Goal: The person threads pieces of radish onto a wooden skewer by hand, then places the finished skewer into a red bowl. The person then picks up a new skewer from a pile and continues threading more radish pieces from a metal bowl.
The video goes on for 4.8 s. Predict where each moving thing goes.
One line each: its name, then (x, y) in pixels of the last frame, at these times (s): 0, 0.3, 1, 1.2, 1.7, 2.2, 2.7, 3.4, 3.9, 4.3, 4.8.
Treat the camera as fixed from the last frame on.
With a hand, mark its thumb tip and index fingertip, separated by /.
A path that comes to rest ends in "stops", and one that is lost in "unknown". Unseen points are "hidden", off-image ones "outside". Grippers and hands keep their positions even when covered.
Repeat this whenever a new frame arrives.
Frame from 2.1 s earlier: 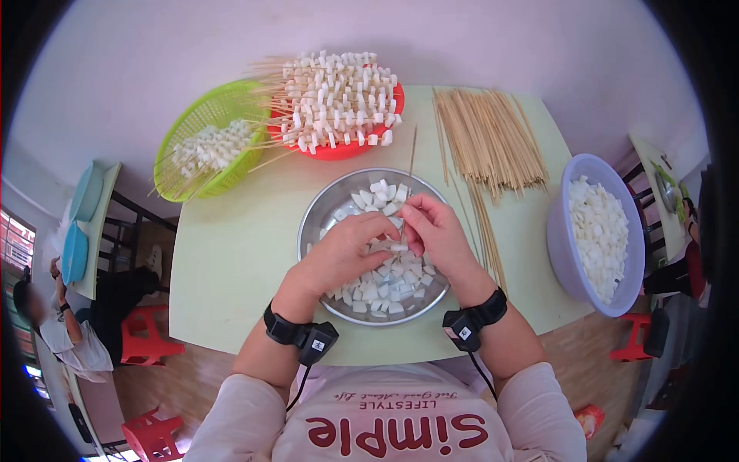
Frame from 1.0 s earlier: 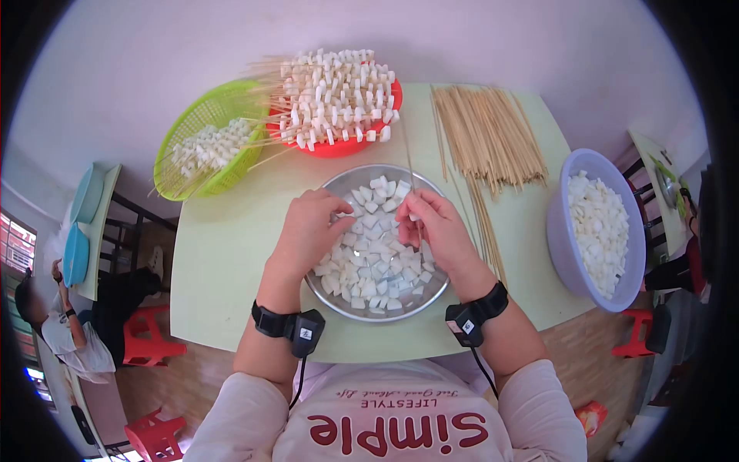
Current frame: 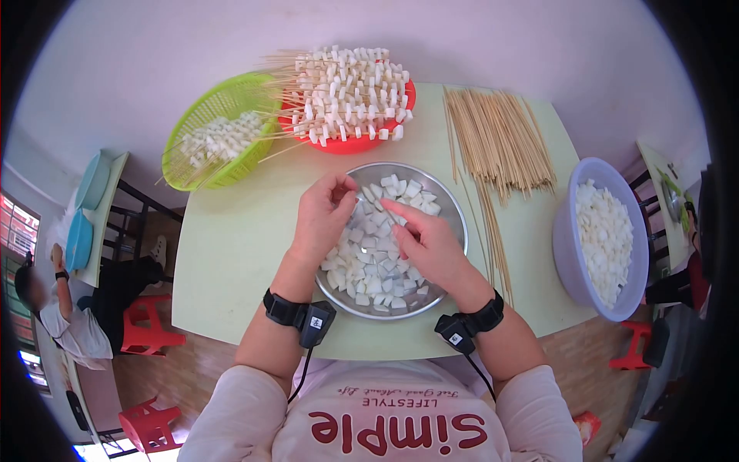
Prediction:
wooden skewer: (383, 213) (392, 218) (370, 205) (373, 206) (374, 206) (379, 209) (394, 208) (369, 202) (382, 205) (385, 205) (401, 195)
white radish piece: hidden hidden (338, 173) (342, 173) (344, 174) (350, 177) (384, 196) (380, 212) (397, 211) (400, 209) (411, 200)
white radish piece: hidden hidden hidden hidden hidden hidden hidden (333, 169) (344, 177) (396, 198) (411, 192)
left hand: (351, 196)/(353, 189) (371, 235)/(368, 221) (337, 178)/(337, 171) (338, 178)/(338, 170) (339, 181)/(336, 171) (347, 186)/(341, 176) (377, 206)/(376, 190) (327, 178)/(325, 166) (347, 183)/(350, 169) (381, 206)/(387, 186) (362, 192)/(361, 169)
right hand: (395, 234)/(383, 206) (398, 230)/(387, 202) (392, 236)/(379, 207) (393, 237)/(379, 209) (394, 237)/(379, 208) (395, 237)/(381, 209) (398, 228)/(393, 202) (391, 234)/(386, 216) (398, 225)/(394, 231) (399, 224)/(397, 239) (409, 211)/(396, 229)

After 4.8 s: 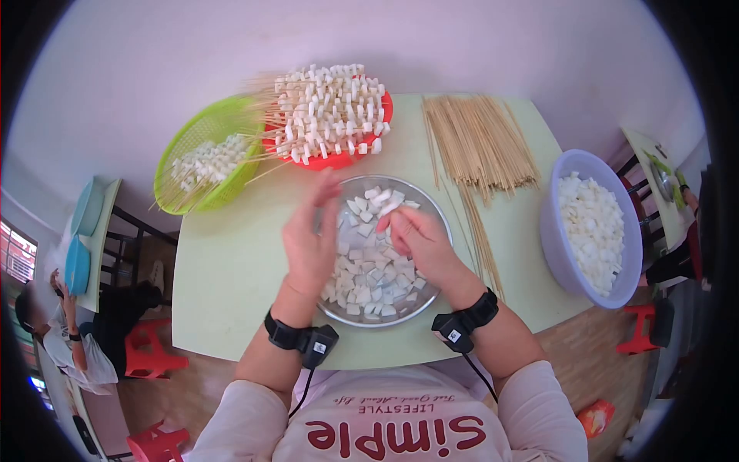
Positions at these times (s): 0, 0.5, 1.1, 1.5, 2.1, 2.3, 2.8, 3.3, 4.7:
wooden skewer: (381, 206) (421, 152) (421, 169) (356, 223) (352, 217) (353, 216) (357, 216) stops
white radish piece: (390, 209) (416, 189) (421, 206) hidden hidden hidden hidden hidden hidden
white radish piece: (390, 202) (417, 180) (422, 194) hidden hidden hidden hidden hidden hidden
white radish piece: hidden hidden (333, 202) (312, 189) (305, 183) (306, 183) (312, 184) (348, 195) (375, 218)
left hand: (343, 205)/(340, 184) (334, 232)/(335, 218) (329, 206)/(330, 198) (312, 190)/(309, 182) (305, 189)/(304, 178) (305, 190)/(303, 178) (315, 194)/(310, 182) (341, 203)/(333, 193) (369, 222)/(373, 212)
right hand: (389, 220)/(379, 239) (409, 206)/(396, 180) (405, 213)/(412, 177) (375, 241)/(367, 223) (377, 239)/(372, 224) (378, 239)/(373, 224) (378, 240)/(371, 224) (381, 232)/(377, 216) (379, 234)/(385, 221)

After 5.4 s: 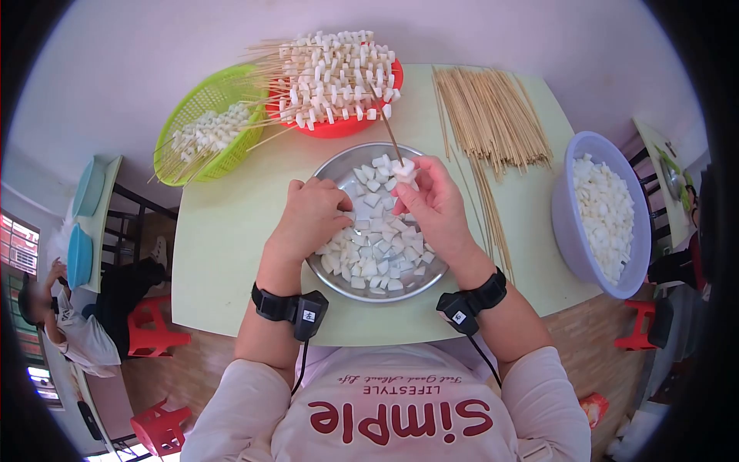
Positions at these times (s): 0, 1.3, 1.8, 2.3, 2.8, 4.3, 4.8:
wooden skewer: (394, 144) (361, 184) (363, 185) (377, 182) (376, 180) (375, 181) (389, 177)
white radish piece: hidden (318, 149) (325, 150) (365, 170) (362, 166) (377, 181) (391, 182)
left hand: (344, 223)/(346, 210) (315, 155)/(314, 146) (319, 158)/(317, 148) (354, 177)/(354, 163) (355, 175)/(354, 168) (374, 191)/(365, 180) (370, 212)/(374, 197)
right hand: (397, 186)/(400, 166) (379, 212)/(367, 186) (381, 213)/(369, 185) (382, 205)/(377, 176) (386, 202)/(388, 181) (384, 207)/(390, 186) (392, 199)/(401, 177)

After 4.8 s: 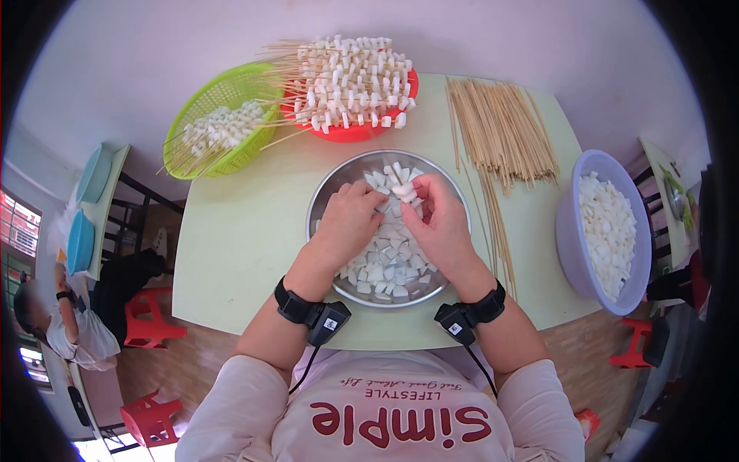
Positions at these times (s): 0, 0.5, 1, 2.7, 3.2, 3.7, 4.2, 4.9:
wooden skewer: (401, 185) (389, 186) (392, 190) hidden (382, 196) (392, 193) stops
white radish piece: hidden hidden (346, 164) (342, 155) (348, 157) (378, 174) (393, 187) (396, 192)
left hand: (379, 219)/(384, 203) (373, 217)/(379, 210) (347, 166)/(347, 154) (340, 164)/(338, 150) (345, 169)/(343, 155) (369, 182)/(371, 171) (385, 197)/(385, 184) (389, 200)/(390, 187)

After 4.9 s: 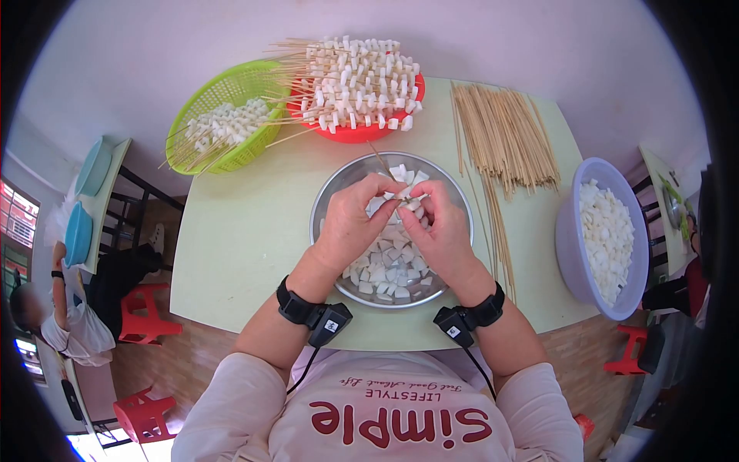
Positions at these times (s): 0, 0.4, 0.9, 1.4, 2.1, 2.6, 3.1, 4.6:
wooden skewer: (400, 189) (422, 165) (414, 170) (410, 172) (385, 197) stops
white radish piece: (402, 194) (424, 180) (419, 180) (417, 181) hidden hidden hidden hidden
left hand: (394, 202)/(396, 189) (356, 195)/(356, 182) (361, 211)/(361, 197) (355, 222)/(355, 214) (349, 168)/(346, 158) stops
right hand: (403, 212)/(417, 195) (419, 198)/(437, 164) (413, 202)/(428, 167) (411, 206)/(425, 169) (395, 222)/(392, 196) stops

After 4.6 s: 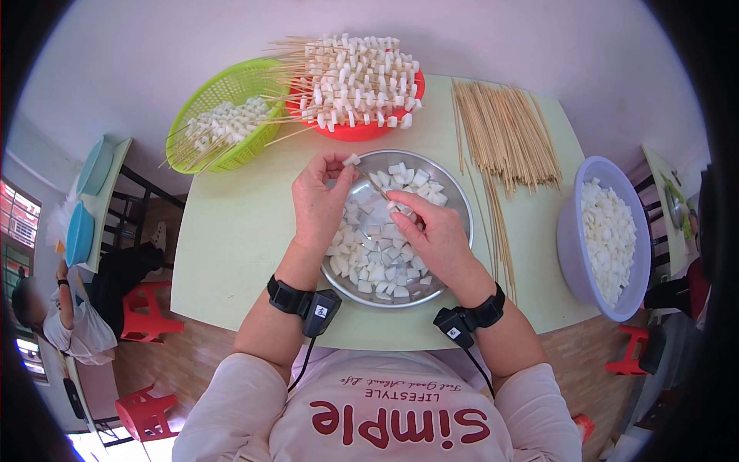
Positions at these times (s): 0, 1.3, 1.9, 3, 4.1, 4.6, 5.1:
wooden skewer: (387, 196) (394, 195) (397, 191) (406, 172) (387, 195) stops
white radish piece: (351, 161) (381, 178) (392, 187) (406, 174) hidden hidden hidden
white radish piece: hidden hidden hidden hidden (351, 160) (356, 161) (379, 177)
left hand: (351, 169)/(346, 158) (376, 189)/(375, 175) (385, 198)/(386, 181) (368, 224)/(370, 216) (348, 168)/(348, 152) (350, 171)/(352, 155) (368, 183)/(373, 171)
right hand: (395, 220)/(393, 196) (398, 212)/(398, 193) (398, 211)/(404, 192) (409, 204)/(420, 167) (394, 222)/(389, 190) (394, 221)/(391, 189) (395, 219)/(394, 187)

